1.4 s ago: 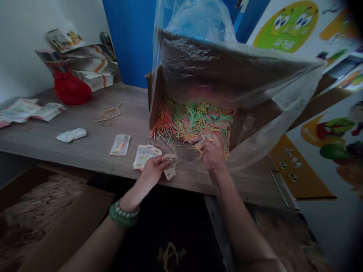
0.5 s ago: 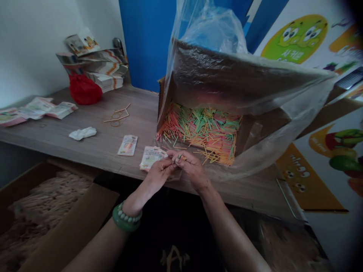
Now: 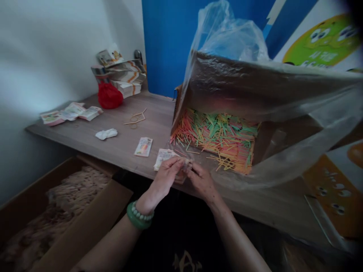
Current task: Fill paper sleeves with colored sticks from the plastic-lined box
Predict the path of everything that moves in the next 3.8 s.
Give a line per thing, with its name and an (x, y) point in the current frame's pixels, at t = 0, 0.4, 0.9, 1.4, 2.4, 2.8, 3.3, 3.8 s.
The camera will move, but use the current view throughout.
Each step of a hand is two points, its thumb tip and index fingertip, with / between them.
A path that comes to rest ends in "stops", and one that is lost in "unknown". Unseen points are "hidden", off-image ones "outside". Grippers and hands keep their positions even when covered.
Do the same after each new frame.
printed paper sleeve: (181, 171) (145, 152) (138, 148) stops
printed paper sleeve: hidden hidden (170, 158) (168, 156) (189, 175) (188, 168) (206, 160) (214, 165)
left hand: (185, 162)/(186, 166) (151, 142)/(151, 142) (165, 159)/(158, 163) (168, 154)/(165, 155) (192, 173)/(194, 170) (194, 163)/(194, 162) (207, 156)/(211, 151) (213, 157)/(215, 157)
right hand: (184, 169)/(181, 165) (175, 162)/(177, 165) (171, 165)/(174, 153) (228, 167)/(221, 161) (232, 155)/(228, 155) (215, 152)/(211, 156) (198, 158)/(194, 156) (202, 157)/(199, 157)

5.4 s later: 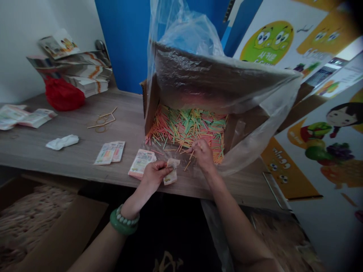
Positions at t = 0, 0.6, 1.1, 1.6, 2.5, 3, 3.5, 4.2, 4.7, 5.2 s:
printed paper sleeve: (171, 172) (168, 174) (168, 169) (169, 174) (161, 166) (135, 167) (116, 152) stops
printed paper sleeve: hidden hidden hidden hidden hidden hidden hidden (154, 162) (168, 178) (161, 185)
bunch of colored sticks: (193, 153) (177, 157) (194, 144) (182, 152) hidden hidden hidden hidden hidden hidden
left hand: (176, 168)/(169, 172) (174, 169)/(166, 174) (172, 167)/(166, 172) (173, 170)/(167, 175) (164, 158)/(165, 162) (140, 152)/(141, 153) (120, 150)/(109, 141) (158, 159)/(157, 164) (171, 171)/(168, 165) (167, 180)/(163, 176)
right hand: (194, 143)/(194, 146) (183, 143)/(184, 146) (192, 139)/(190, 140) (186, 140)/(184, 144) (171, 159)/(170, 159) (154, 166)/(154, 169) (141, 171)/(140, 166) (158, 172)/(155, 169) (218, 157)/(214, 155) (219, 154)/(213, 152)

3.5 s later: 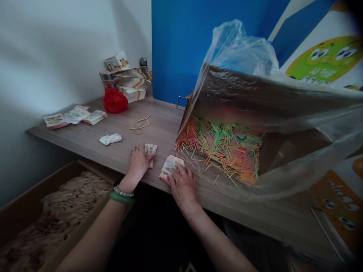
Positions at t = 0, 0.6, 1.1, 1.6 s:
printed paper sleeve: hidden (186, 170) (201, 189) (193, 195)
left hand: (153, 152)/(144, 143) (192, 169)/(190, 173) (205, 183)/(201, 176) (198, 191)/(196, 186)
right hand: (171, 176)/(170, 171) (189, 181)/(186, 177) (251, 177)/(246, 174) (253, 174)/(246, 171)

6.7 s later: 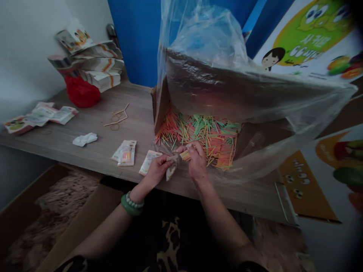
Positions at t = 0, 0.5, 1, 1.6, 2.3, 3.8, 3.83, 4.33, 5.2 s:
printed paper sleeve: (171, 168) (177, 170) (173, 162) (172, 167) (172, 173) (131, 153) (132, 153) (128, 152) (128, 152)
printed paper sleeve: hidden hidden hidden hidden hidden (153, 163) (153, 163) (153, 163) (170, 171)
left hand: (175, 162)/(171, 166) (182, 166)/(177, 163) (177, 164)/(170, 168) (177, 167)/(165, 171) (180, 169)/(174, 175) (134, 147)/(137, 150) (134, 147)/(138, 150) (139, 148)/(140, 155) (177, 167)/(174, 165)
right hand: (191, 145)/(188, 149) (181, 159)/(180, 163) (187, 159)/(182, 159) (196, 143)/(193, 146) (173, 156)/(172, 162) (152, 171)/(149, 166) (152, 172)/(149, 166) (154, 168)/(150, 166) (228, 161)/(224, 159)

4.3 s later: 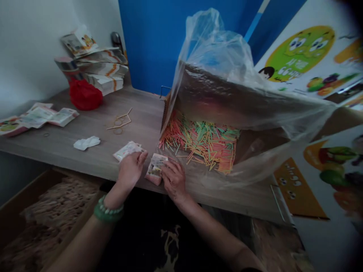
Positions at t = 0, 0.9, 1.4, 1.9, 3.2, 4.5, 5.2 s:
printed paper sleeve: (157, 166) (176, 175) (175, 175) (177, 178) (177, 178) (191, 154) (135, 154)
bunch of colored sticks: hidden (221, 165) (208, 161) (194, 163) (186, 163) hidden hidden
left hand: (145, 151)/(145, 159) (184, 170)/(181, 168) (183, 170)/(180, 170) (186, 172)/(183, 176) (185, 173)/(176, 176) (192, 148)/(194, 148) (137, 149)/(140, 152)
right hand: (160, 171)/(156, 170) (228, 165)/(224, 162) (208, 157)/(205, 157) (196, 162)/(193, 164) (192, 153)/(190, 156) (196, 152)/(193, 148) (188, 167)/(183, 168)

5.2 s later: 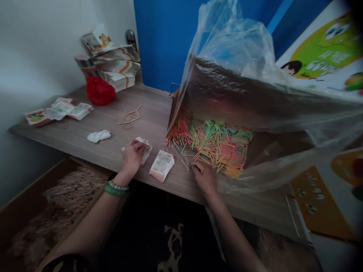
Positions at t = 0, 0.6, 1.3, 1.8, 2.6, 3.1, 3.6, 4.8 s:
left hand: (145, 145)/(147, 148) (172, 171)/(175, 170) (190, 174)/(194, 169) (189, 177)/(193, 173) stops
right hand: (194, 168)/(189, 168) (186, 165)/(183, 166) (200, 161)/(192, 157) (194, 160)/(191, 161) (198, 153)/(194, 156) (203, 167)/(198, 164) (207, 167)/(205, 166) (235, 159)/(230, 157)

